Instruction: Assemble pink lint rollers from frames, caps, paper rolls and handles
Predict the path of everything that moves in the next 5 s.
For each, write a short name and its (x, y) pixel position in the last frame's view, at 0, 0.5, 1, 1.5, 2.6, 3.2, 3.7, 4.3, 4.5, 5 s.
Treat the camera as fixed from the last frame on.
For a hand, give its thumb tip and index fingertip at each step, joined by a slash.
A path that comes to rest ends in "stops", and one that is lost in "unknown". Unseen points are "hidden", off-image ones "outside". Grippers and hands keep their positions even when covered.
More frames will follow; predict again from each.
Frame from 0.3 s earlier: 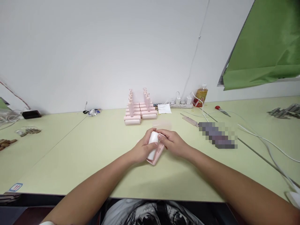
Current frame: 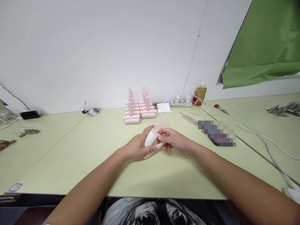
white paper roll: (150, 139) (153, 141) (153, 146) (152, 145) (152, 139) (145, 133) (132, 133) (143, 139) (144, 138) (144, 135)
pink roller frame: (154, 150) (158, 149) (160, 145) (160, 144) (158, 137) (151, 131) (137, 137) (148, 142) (148, 142) (148, 139)
pink handle cap with loop: hidden hidden hidden hidden hidden hidden (139, 144) (153, 150) (154, 150) (156, 140)
left hand: (156, 148)/(155, 126) (159, 149)/(161, 134) (162, 156)/(153, 145) (162, 156)/(150, 144) (157, 145)/(154, 137) (152, 133)/(146, 124) (140, 128)/(138, 128) (147, 135)/(143, 128) (147, 136)/(142, 127) (151, 135)/(150, 131)
right hand: (156, 136)/(157, 139) (157, 139)/(160, 142) (157, 149)/(158, 143) (156, 147)/(159, 141) (154, 144)/(154, 136) (157, 138)/(156, 129) (155, 145)/(153, 142) (154, 150)/(151, 147) (157, 152)/(152, 150) (154, 141)/(158, 142)

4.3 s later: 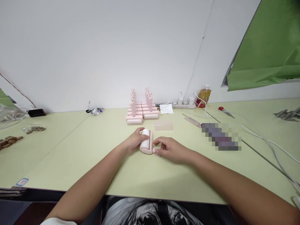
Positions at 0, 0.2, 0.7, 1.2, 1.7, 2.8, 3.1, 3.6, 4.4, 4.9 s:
white paper roll: (145, 139) (146, 138) (146, 136) hidden hidden hidden hidden hidden (146, 133) (145, 133)
pink roller frame: (150, 143) (150, 143) (151, 140) (148, 143) (147, 143) hidden hidden hidden (151, 134) (151, 135)
translucent pink handle tube: (193, 122) (193, 122) (193, 122) (189, 123) (186, 124) (167, 131) (171, 135) (173, 137) (173, 140) (174, 140)
pink handle cap with loop: (155, 151) (156, 151) (158, 141) (149, 132) (147, 131) (152, 136) (153, 138) (154, 139) (155, 142) (157, 143)
left hand: (149, 136)/(145, 129) (149, 136)/(144, 128) (154, 136)/(153, 132) (151, 133)/(151, 131) (151, 133)/(148, 129) (156, 139)/(159, 133) (157, 140)/(156, 135) (155, 138)/(152, 141) (157, 142)/(151, 151) (158, 145)/(155, 152)
right hand: (156, 151)/(153, 148) (158, 153)/(154, 150) (157, 142)/(160, 143) (185, 122)/(187, 119) (184, 127)/(183, 123) (169, 129)/(170, 128) (170, 134)/(165, 135) (170, 136)/(163, 135) (169, 139)/(163, 139) (166, 140)/(160, 140)

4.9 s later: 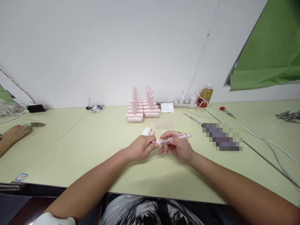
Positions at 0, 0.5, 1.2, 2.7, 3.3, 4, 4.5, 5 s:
white paper roll: (146, 131) (147, 130) (147, 130) (142, 126) (142, 128) (144, 130) (151, 129) (145, 140)
pink roller frame: (152, 133) hidden hidden (148, 129) (147, 132) (149, 135) (153, 136) (150, 143)
translucent pink handle tube: (176, 139) (174, 134) (173, 134) (161, 137) (161, 141) (160, 143) (163, 147) (163, 151)
pink handle cap with loop: (157, 142) (158, 137) (157, 136) hidden hidden hidden (178, 163) (181, 164)
left hand: (159, 143)/(155, 150) (158, 140)/(153, 144) (157, 139)/(154, 144) (147, 129)/(145, 124) (145, 131)/(145, 125) (149, 134)/(148, 128) (155, 131)/(154, 129) (164, 129)/(165, 119)
right hand: (168, 139)/(161, 139) (165, 133)/(158, 134) (162, 135)/(157, 134) (159, 138)/(157, 139) (160, 136)/(153, 138) (159, 138)/(153, 140) (155, 145)/(155, 147) (154, 148)/(156, 152)

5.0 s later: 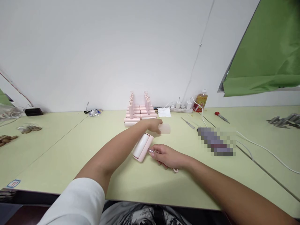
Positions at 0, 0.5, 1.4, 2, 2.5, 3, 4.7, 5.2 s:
white paper roll: (141, 146) (141, 141) (149, 134) hidden hidden hidden hidden hidden
pink roller frame: (146, 149) (146, 145) (152, 139) (151, 125) (150, 123) stops
translucent pink handle tube: (158, 157) (159, 158) (162, 154) (152, 117) (149, 112) stops
pink handle cap with loop: (175, 169) (172, 169) (172, 165) (153, 111) (149, 103) stops
translucent roller cover: (163, 129) (137, 128) (149, 133) (151, 126) (150, 125) stops
left hand: (160, 134)/(162, 124) (135, 127)/(138, 125) (150, 148)/(149, 130) (147, 129)/(148, 124) (147, 125)/(146, 120) (149, 134)/(149, 121) unknown
right hand: (151, 154)/(153, 158) (149, 149)/(153, 155) (154, 141)/(154, 147) (155, 140)/(153, 141) (176, 172)/(172, 171) (243, 152)/(246, 151) unknown

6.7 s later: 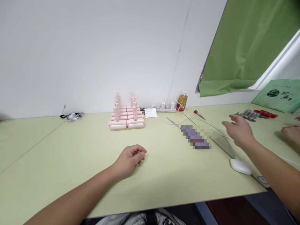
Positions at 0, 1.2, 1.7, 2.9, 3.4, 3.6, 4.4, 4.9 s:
pink lint roller with handle: (118, 126) (118, 126) (118, 125) (138, 136) (138, 134) (136, 133) (136, 135) (151, 141)
translucent roller cover: (118, 128) (118, 128) (119, 127) (144, 138) (143, 134) (143, 133) hidden hidden
left hand: (145, 153)/(146, 155) (137, 143)/(137, 146) (119, 125)/(118, 123) (132, 128)/(132, 134) (134, 132)/(136, 134) (131, 129)/(131, 134) (133, 131)/(133, 134) (123, 126)/(125, 128)
right hand: (220, 119)/(227, 115) (167, 129)/(171, 125) (141, 147)/(141, 138) (142, 142)/(136, 137) (143, 138)/(141, 136) (145, 136)/(142, 134) (145, 139)/(143, 131) (150, 137)/(146, 135)

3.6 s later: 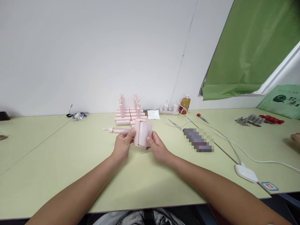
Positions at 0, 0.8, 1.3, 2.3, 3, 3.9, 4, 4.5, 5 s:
pink lint roller with handle: (139, 133) (139, 135) (153, 142) (150, 152) (146, 150) stops
left hand: (135, 129)/(134, 134) (137, 131)/(137, 134) (127, 126)/(128, 128) (145, 146)/(138, 145) (141, 143)/(134, 142) (143, 142)/(134, 142) (144, 141)/(134, 142) (146, 137)/(134, 141) (143, 137)/(135, 141)
right hand: (148, 136)/(145, 134) (148, 139)/(146, 131) (152, 138)/(149, 136) (148, 149)/(146, 149) (144, 146)/(144, 148) (142, 146)/(143, 150) (142, 145)/(143, 150) (143, 142)/(144, 147) (145, 142)/(145, 146)

